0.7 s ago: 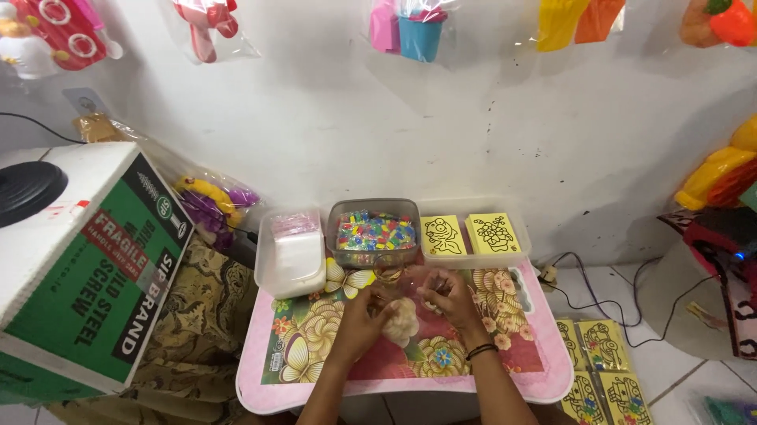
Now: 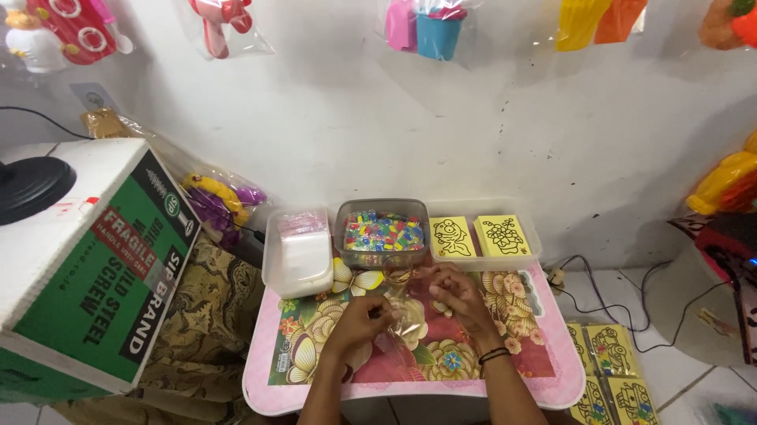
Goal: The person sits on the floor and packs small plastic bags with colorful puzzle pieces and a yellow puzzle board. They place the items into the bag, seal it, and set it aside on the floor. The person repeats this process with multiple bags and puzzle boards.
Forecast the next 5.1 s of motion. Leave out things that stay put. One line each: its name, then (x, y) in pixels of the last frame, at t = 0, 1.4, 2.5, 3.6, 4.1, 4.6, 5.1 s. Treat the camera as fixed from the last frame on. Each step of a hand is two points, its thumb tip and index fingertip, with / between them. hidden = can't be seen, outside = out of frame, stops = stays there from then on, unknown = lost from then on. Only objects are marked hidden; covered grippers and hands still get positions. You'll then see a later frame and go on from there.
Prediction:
yellow fish puzzle board: (452, 236) (452, 236) (452, 236) (452, 236) (448, 234) (485, 232) (467, 281)
left hand: (395, 318)/(391, 323) (391, 312)/(393, 299) (386, 308)/(381, 322) (390, 316)/(389, 320) (389, 313)/(388, 319) (389, 311)/(387, 320) (384, 307)/(383, 314)
right hand: (431, 291)/(434, 294) (446, 284)/(430, 289) (436, 273)/(432, 287) (469, 241)/(468, 238) (446, 250)/(470, 248) (499, 238)/(508, 222) (482, 278)/(490, 264)

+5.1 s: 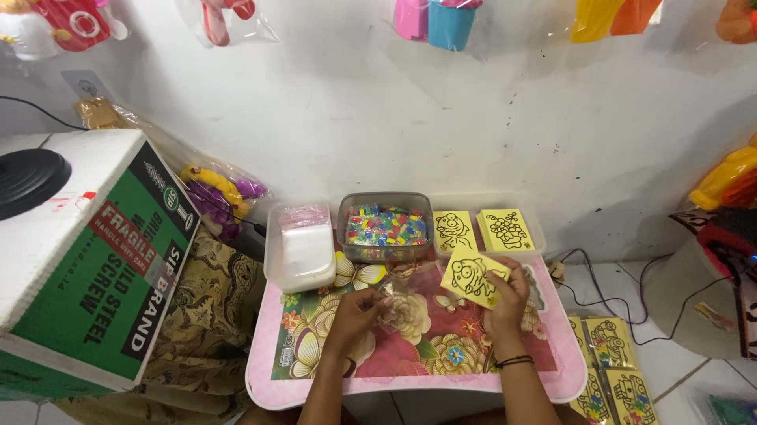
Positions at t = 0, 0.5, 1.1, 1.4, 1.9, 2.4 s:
yellow fish puzzle board: (474, 276) (456, 294) (447, 290) (441, 292) (435, 295) (430, 293)
right hand: (489, 274)/(498, 260) (470, 287)/(474, 261) (454, 282)/(466, 255) (445, 292)/(461, 253) (452, 288)/(469, 254) (455, 288)/(471, 254)

